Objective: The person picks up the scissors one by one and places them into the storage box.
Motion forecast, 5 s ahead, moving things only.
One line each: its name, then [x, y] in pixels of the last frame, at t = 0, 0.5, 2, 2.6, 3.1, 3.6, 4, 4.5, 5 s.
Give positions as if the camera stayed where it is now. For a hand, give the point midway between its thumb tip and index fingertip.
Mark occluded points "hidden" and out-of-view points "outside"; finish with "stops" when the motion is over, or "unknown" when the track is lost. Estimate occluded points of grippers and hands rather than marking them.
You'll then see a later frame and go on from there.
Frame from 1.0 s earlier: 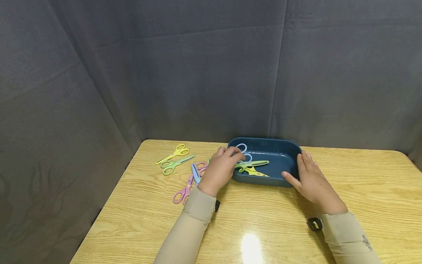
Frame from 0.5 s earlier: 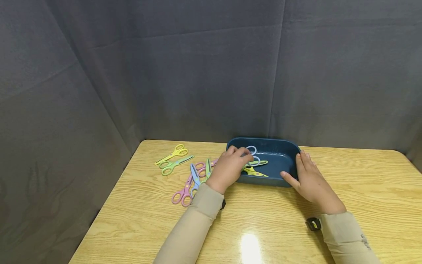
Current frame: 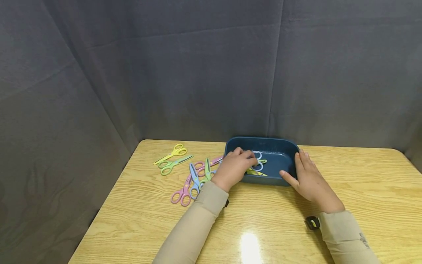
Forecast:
light blue scissors: [253, 161] [255, 165] [256, 169] [257, 172] stops
left hand: [251, 163] [256, 167] [255, 169] [253, 168] [252, 168] [253, 166] [249, 163] [247, 160] [240, 160]

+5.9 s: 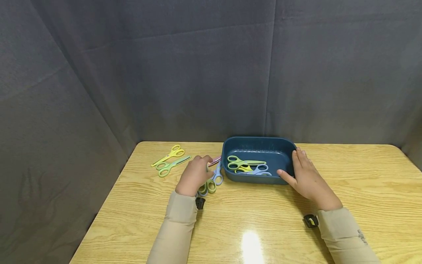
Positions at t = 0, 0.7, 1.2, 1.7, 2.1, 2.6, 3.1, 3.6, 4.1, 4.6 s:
light green scissors: [207, 180] [207, 180] [207, 180] [207, 180] [205, 167] [205, 167] [204, 165] [203, 161] [204, 156] [205, 153]
left hand: [214, 166] [214, 180] [215, 183] [215, 182] [214, 183] [212, 181] [211, 176] [212, 170] [214, 164] [215, 160]

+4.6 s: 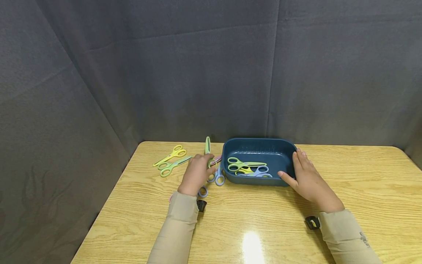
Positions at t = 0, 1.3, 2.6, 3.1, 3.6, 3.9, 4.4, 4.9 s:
light green scissors: [208, 153] [220, 148] [236, 151] [241, 154] [244, 157] [244, 158] stops
left hand: [216, 160] [227, 157] [239, 161] [242, 163] [243, 167] stops

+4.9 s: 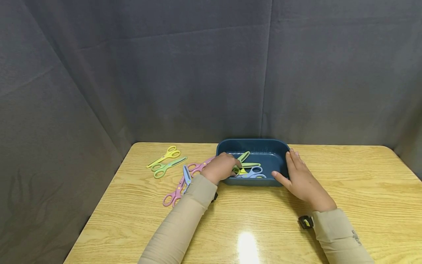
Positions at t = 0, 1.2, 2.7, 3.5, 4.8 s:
left hand: [238, 170] [239, 170] [234, 161] [210, 156] [201, 167]

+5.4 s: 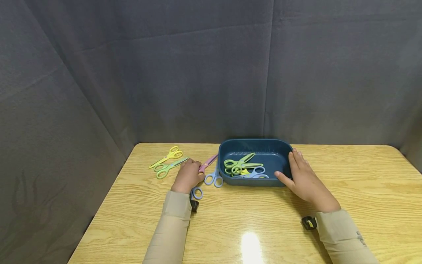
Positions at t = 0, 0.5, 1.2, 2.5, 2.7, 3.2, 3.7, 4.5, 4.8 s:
pink scissors: [204, 166] [204, 166] [203, 165] [204, 159] [204, 157] [209, 154] [217, 156] [231, 157] [235, 158]
left hand: [203, 170] [202, 172] [203, 171] [206, 164] [206, 162] [212, 159] [220, 160] [231, 162] [235, 162]

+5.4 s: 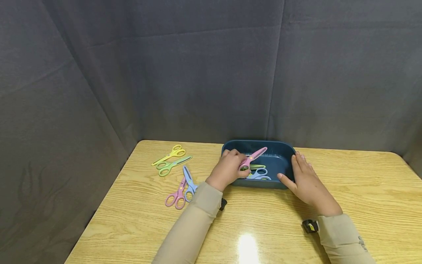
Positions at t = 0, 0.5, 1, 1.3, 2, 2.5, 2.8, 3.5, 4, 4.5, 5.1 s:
left hand: [246, 166] [246, 170] [246, 171] [246, 172] [247, 172] [247, 169] [248, 168] [247, 165] [246, 163] [241, 163] [229, 158]

